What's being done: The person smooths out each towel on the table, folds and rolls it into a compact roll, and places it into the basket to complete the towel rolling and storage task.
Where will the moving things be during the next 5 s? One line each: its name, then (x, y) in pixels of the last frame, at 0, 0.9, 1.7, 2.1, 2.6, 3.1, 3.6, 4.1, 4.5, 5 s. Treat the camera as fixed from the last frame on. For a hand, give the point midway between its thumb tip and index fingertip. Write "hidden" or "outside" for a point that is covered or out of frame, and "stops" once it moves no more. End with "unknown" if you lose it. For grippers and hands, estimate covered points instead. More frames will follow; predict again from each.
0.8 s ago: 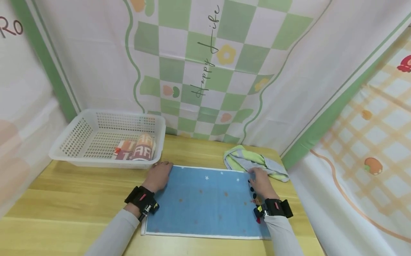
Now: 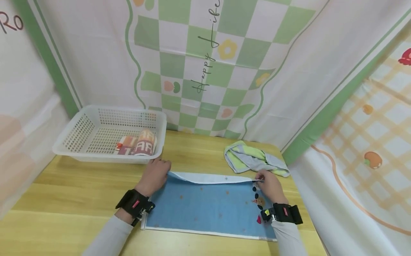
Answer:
blue patterned towel: (209, 203) (211, 192) (212, 196) (212, 198) (212, 198) (216, 189) (217, 185) (217, 185) (218, 189) (219, 190)
left hand: (173, 173) (169, 180) (157, 198) (158, 200) (175, 194) (183, 185) (187, 196) (191, 194) (189, 198) (186, 189)
right hand: (266, 182) (270, 186) (274, 215) (275, 220) (261, 210) (256, 194) (248, 203) (248, 203) (251, 211) unknown

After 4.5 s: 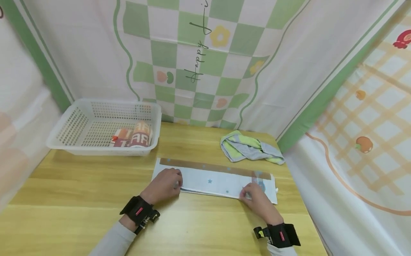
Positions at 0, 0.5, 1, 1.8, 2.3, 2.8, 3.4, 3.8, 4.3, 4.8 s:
blue patterned towel: (215, 179) (216, 180) (216, 181) (213, 180) (210, 180) (196, 181) (188, 176) (186, 175) (184, 177) (179, 176)
left hand: (186, 188) (183, 180) (182, 183) (191, 169) (198, 161) (201, 159) (184, 168) (169, 168) (160, 175) (154, 175)

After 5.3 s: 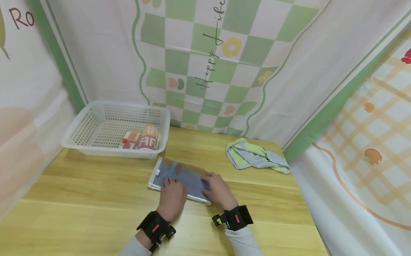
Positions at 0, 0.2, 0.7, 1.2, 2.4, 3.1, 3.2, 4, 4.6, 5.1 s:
blue patterned towel: (184, 178) (187, 176) (196, 170) (199, 162) (195, 161) (198, 161) (197, 161) (196, 159) (196, 160) (198, 163)
left hand: (189, 189) (191, 183) (197, 170) (201, 187) (199, 176) (197, 175) (198, 174) (201, 172) (202, 165) (203, 168)
right hand: (208, 186) (208, 189) (209, 198) (208, 192) (207, 178) (202, 174) (202, 173) (203, 168) (205, 167) (206, 166)

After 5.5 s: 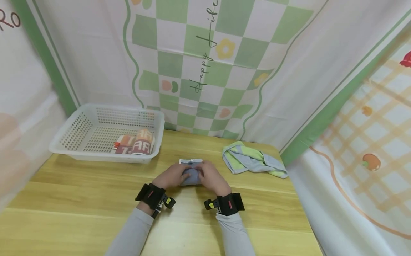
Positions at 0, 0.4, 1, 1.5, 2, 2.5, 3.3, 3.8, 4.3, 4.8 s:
blue patterned towel: (191, 174) (193, 174) (194, 179) (196, 177) (195, 177) (196, 179) (184, 161) (145, 132) (122, 126) (125, 137)
left hand: (200, 171) (200, 170) (199, 181) (200, 180) (202, 184) (199, 182) (187, 163) (146, 134) (123, 126) (137, 137)
right hand: (202, 171) (199, 176) (202, 178) (200, 178) (201, 184) (201, 184) (188, 160) (153, 129) (157, 140) (160, 144)

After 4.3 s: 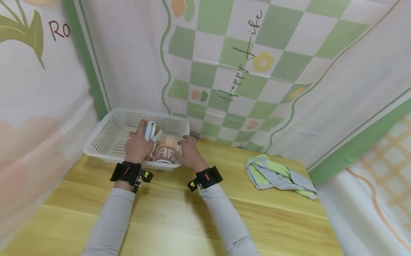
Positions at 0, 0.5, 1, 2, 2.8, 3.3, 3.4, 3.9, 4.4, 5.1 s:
blue patterned towel: (149, 132) (151, 142) (148, 146) stops
green and grey towel: (279, 177) (279, 177) (279, 177) (275, 180) (245, 193) (232, 193) (232, 192) (233, 184) (233, 194) (233, 190)
left hand: (152, 132) (163, 143) (178, 143) (238, 194) (215, 182) (212, 178) (211, 174) (218, 161) (207, 161) (198, 157)
right hand: (183, 148) (186, 152) (187, 150) (253, 182) (220, 183) (234, 175) (233, 176) (241, 177) (251, 179) (276, 187)

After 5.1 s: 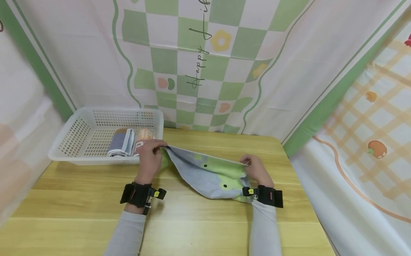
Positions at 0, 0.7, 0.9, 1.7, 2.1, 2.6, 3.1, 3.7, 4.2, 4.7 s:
green and grey towel: (207, 174) (218, 171) (219, 165) (219, 181) (218, 185) (218, 184) (217, 188) (215, 183) stops
left hand: (169, 146) (176, 147) (175, 142) (182, 189) (183, 169) (180, 160) (179, 168) (180, 167) (186, 168) (183, 168)
right hand: (252, 166) (286, 155) (293, 149) (275, 194) (273, 180) (269, 174) (280, 165) (256, 172) (256, 185) (262, 190)

